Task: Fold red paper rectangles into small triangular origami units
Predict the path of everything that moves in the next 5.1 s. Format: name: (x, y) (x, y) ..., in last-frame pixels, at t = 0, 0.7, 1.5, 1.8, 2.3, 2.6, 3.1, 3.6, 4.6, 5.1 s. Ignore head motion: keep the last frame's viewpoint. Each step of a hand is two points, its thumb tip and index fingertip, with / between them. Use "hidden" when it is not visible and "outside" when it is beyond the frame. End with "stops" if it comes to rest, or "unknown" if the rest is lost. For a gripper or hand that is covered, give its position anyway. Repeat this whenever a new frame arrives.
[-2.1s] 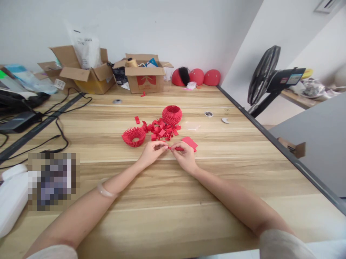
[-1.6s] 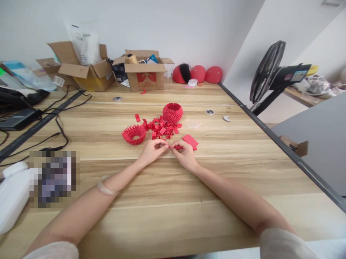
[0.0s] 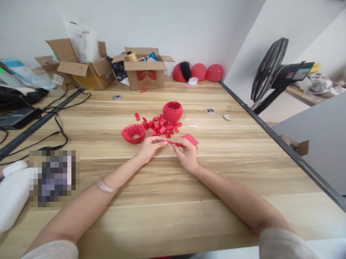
small folded red paper unit: (169, 142) (168, 143) (169, 144) (168, 144) (168, 145) (168, 145) (169, 147) (169, 147) (161, 138) (161, 138)
left hand: (169, 143)/(166, 140) (168, 144)/(166, 140) (169, 144)/(166, 141) (168, 144)/(165, 141) (168, 144)/(166, 141) (169, 145)/(166, 142) (169, 147)/(166, 144) (170, 147)/(167, 145) (159, 142)/(164, 141) (157, 142)/(164, 142)
right hand: (174, 145)/(171, 143) (173, 146)/(170, 146) (172, 147)/(169, 148) (172, 147)/(169, 148) (172, 148)/(169, 147) (171, 148)/(168, 148) (170, 149)/(168, 149) stops

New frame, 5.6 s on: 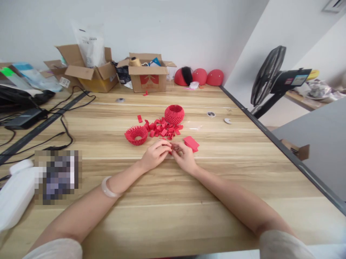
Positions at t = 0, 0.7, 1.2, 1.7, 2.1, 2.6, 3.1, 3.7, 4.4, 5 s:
right hand: (172, 151)/(169, 146) (172, 152)/(168, 151) (172, 152)/(168, 150) (172, 155)/(167, 154) stops

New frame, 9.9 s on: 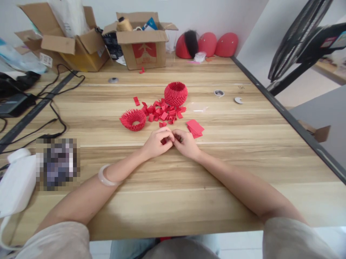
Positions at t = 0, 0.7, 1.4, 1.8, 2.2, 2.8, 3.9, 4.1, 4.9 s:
left hand: (171, 141)/(173, 143) (171, 141)/(173, 143) (170, 141)/(173, 143) (172, 141)/(173, 143) (172, 141)/(173, 143) (168, 135)/(170, 135) (171, 137)/(174, 139) (172, 134)/(172, 133) (173, 134)/(172, 134)
right hand: (175, 140)/(170, 141) (175, 140)/(170, 141) (175, 140)/(169, 141) (175, 140)/(171, 141) (176, 140)/(170, 141) (173, 137)/(170, 136) (173, 136)/(168, 135) (174, 134)/(170, 134) (175, 131)/(175, 136)

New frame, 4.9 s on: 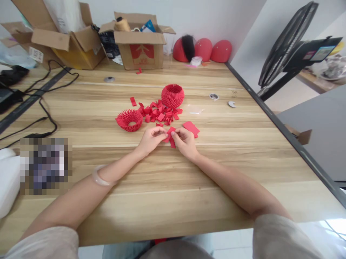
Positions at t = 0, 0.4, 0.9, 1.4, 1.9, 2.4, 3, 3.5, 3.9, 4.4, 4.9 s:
right hand: (172, 132)/(172, 137) (170, 133)/(169, 135) (171, 133)/(171, 133) (171, 134)/(170, 134) (171, 135)/(169, 135) (170, 135)/(169, 134) (169, 135)/(168, 135) (170, 135)/(169, 135) (170, 136)/(168, 134) (171, 138)/(167, 136) (171, 140)/(166, 141)

